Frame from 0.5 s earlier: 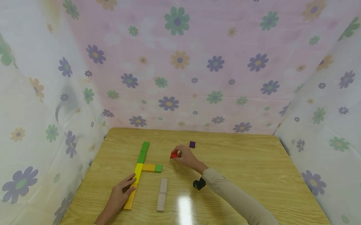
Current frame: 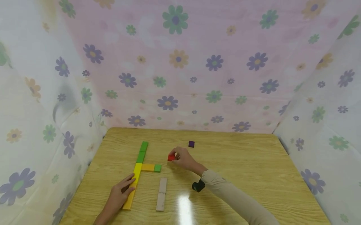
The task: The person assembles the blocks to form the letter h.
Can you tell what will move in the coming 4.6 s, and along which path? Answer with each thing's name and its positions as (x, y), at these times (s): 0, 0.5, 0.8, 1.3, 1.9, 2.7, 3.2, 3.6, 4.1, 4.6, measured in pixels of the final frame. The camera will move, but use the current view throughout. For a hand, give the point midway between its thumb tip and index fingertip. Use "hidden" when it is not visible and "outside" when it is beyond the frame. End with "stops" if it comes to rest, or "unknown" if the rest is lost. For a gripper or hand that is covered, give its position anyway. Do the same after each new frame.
red cube block: (171, 157) (170, 161) (169, 163) (167, 166) (165, 168) stops
right hand: (174, 160) (172, 163) (171, 165) (169, 168) (167, 170) (166, 171) (166, 171) (168, 166) (172, 158) (178, 152)

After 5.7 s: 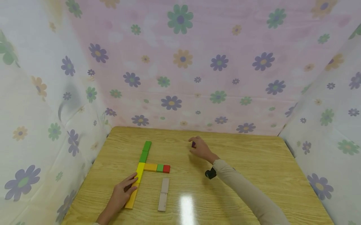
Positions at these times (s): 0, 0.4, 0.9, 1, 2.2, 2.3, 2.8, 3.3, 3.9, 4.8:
purple cube block: (194, 144) (195, 145) (195, 144) (195, 144) (191, 146) (190, 146) (186, 149) (183, 153) (178, 158) (171, 167)
right hand: (192, 146) (196, 146) (197, 145) (197, 145) (193, 147) (192, 147) (188, 151) (184, 155) (179, 160) (172, 169)

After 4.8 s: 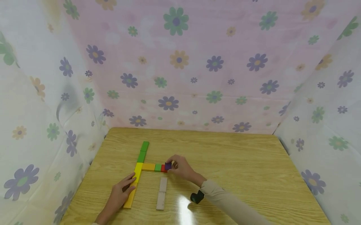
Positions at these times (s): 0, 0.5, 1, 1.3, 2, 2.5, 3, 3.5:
purple cube block: (168, 166) (166, 170) (165, 173) stops
right hand: (170, 168) (168, 172) (167, 175) (166, 176) (166, 176) (167, 178) (165, 184) (162, 194)

